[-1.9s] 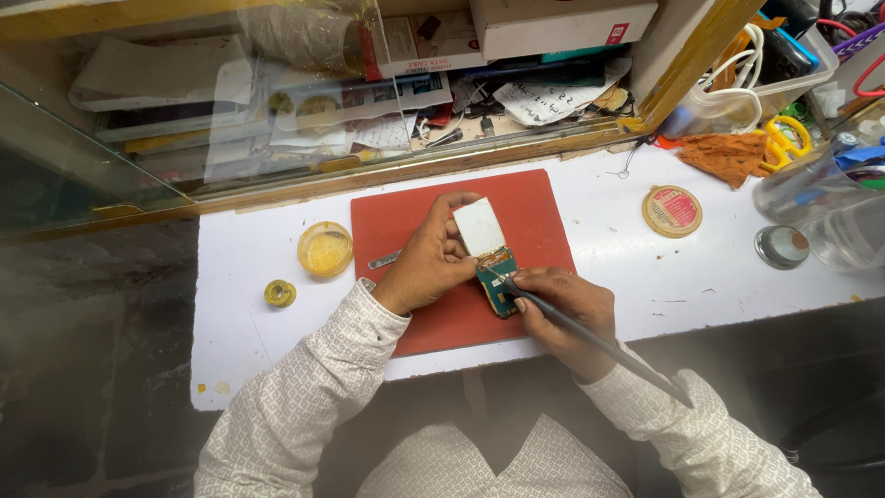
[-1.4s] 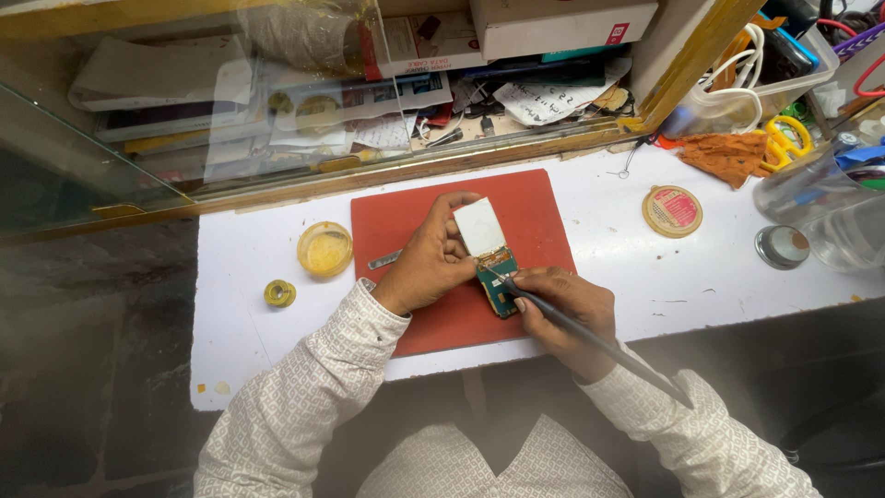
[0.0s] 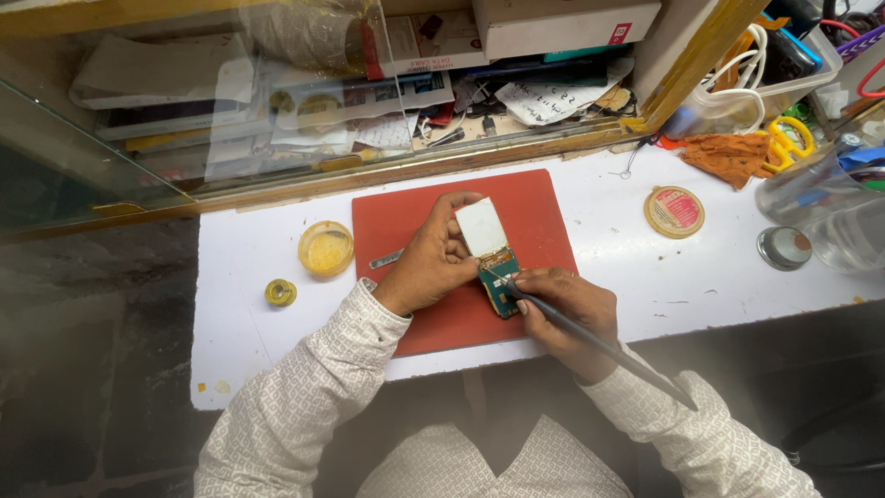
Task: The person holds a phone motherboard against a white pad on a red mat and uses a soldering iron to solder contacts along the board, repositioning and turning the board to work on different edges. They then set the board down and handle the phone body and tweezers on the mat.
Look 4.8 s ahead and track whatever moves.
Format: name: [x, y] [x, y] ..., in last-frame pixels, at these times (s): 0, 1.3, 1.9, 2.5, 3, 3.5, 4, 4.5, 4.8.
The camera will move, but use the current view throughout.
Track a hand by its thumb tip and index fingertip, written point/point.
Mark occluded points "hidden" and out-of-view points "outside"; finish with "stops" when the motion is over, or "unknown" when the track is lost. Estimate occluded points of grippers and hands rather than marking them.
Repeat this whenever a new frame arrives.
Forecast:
phone motherboard with attached display: [494, 260] [494, 259] [493, 259] [487, 233] [497, 251] [500, 294] [471, 240] stops
soldering iron: [561, 318] [562, 318] [564, 319] [578, 287] [596, 277] [593, 271] [587, 290] [560, 306] [557, 308]
left hand: [477, 261]/[478, 200] [480, 261]/[479, 201] [478, 261]/[478, 200] [468, 240]/[449, 182] [473, 238]/[479, 231] [492, 295]/[506, 274] [474, 245]/[476, 223] stops
right hand: [522, 302]/[523, 281] [525, 301]/[524, 281] [526, 302]/[525, 280] [545, 276]/[548, 245] [552, 270]/[568, 233] [553, 268]/[569, 231] [558, 274]/[554, 249] [533, 293]/[530, 271] [527, 296]/[523, 273]

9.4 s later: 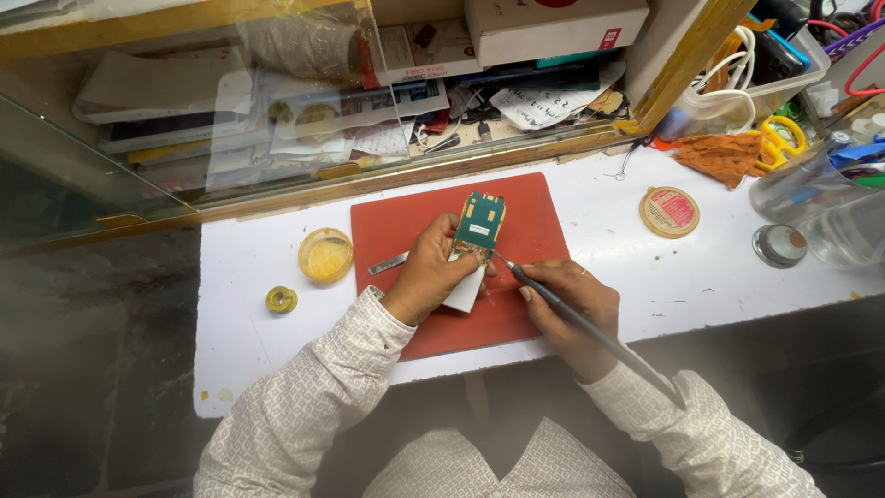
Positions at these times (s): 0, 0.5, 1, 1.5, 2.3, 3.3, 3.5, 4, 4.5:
phone motherboard with attached display: [474, 249] [468, 252] [462, 268] [462, 261] [441, 259] [415, 261] [429, 265] stops
soldering iron: [561, 307] [583, 286] [586, 281] [653, 320] outside outside outside outside hidden
left hand: [478, 251]/[475, 234] [464, 248]/[474, 230] [472, 240]/[468, 245] [459, 235]/[451, 240] [432, 230]/[435, 220] [387, 217]/[390, 209] [400, 223]/[402, 215] [413, 226]/[413, 219] [407, 228]/[408, 219]
right hand: [528, 289]/[529, 268] [550, 270]/[552, 249] [551, 262]/[550, 246] [616, 305]/[620, 289] outside outside outside outside outside

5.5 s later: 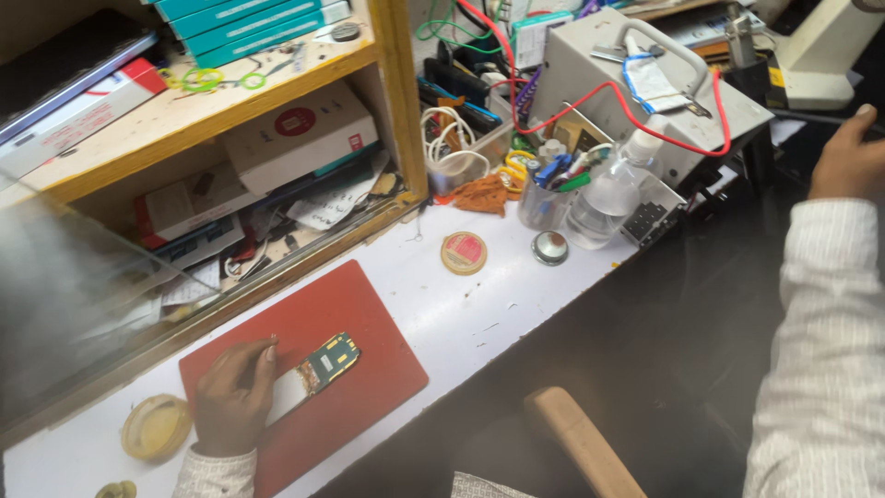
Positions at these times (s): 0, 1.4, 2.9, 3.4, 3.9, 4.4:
phone motherboard with attached display: [310, 376] [331, 371] stops
orange cloth: [480, 196] [331, 345] [334, 359] [331, 342] [336, 361] [329, 350]
left hand: [270, 350]/[270, 342] [327, 396]/[326, 377] stops
right hand: [811, 116]/[825, 94] [351, 367]/[336, 357] [362, 380]/[338, 373] [359, 363]/[340, 352] [362, 381]/[336, 369] [356, 375]/[335, 365]

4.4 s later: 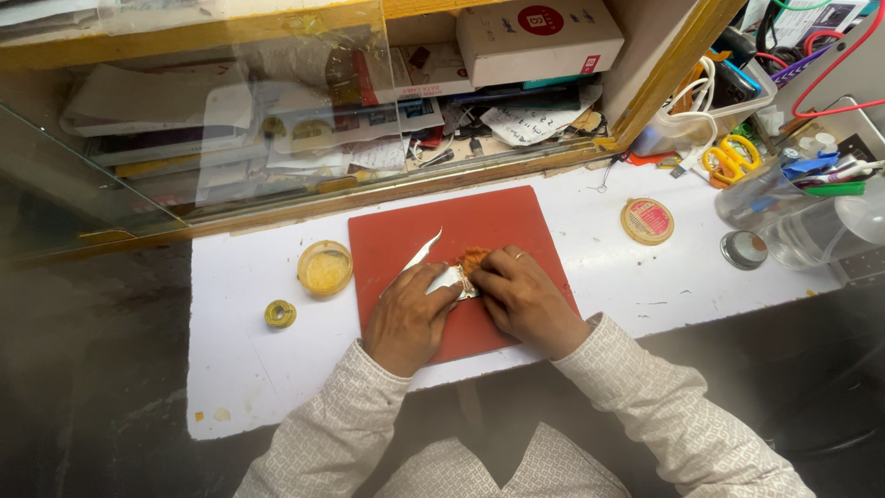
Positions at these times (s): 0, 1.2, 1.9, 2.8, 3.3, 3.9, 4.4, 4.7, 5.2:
phone motherboard with attached display: [462, 284] [467, 279] [469, 279] [482, 275] [435, 276] [474, 321] [569, 231] [508, 243] [496, 265]
orange cloth: [474, 261] [596, 227] [608, 237] stops
left hand: [452, 301]/[456, 287] [432, 310]/[437, 268] [422, 314]/[432, 265] [468, 322]/[461, 255] [429, 279]/[437, 255] [454, 322]/[486, 309] [439, 289]/[447, 262] [438, 285]/[442, 259] [462, 307]/[464, 273]
right hand: [485, 295]/[472, 278] [585, 228]/[601, 204] [515, 290]/[515, 230] [513, 302]/[519, 234] [505, 322]/[505, 239] [493, 325]/[482, 286] [568, 248]/[574, 231] [498, 259]/[506, 242] [525, 275]/[520, 244]

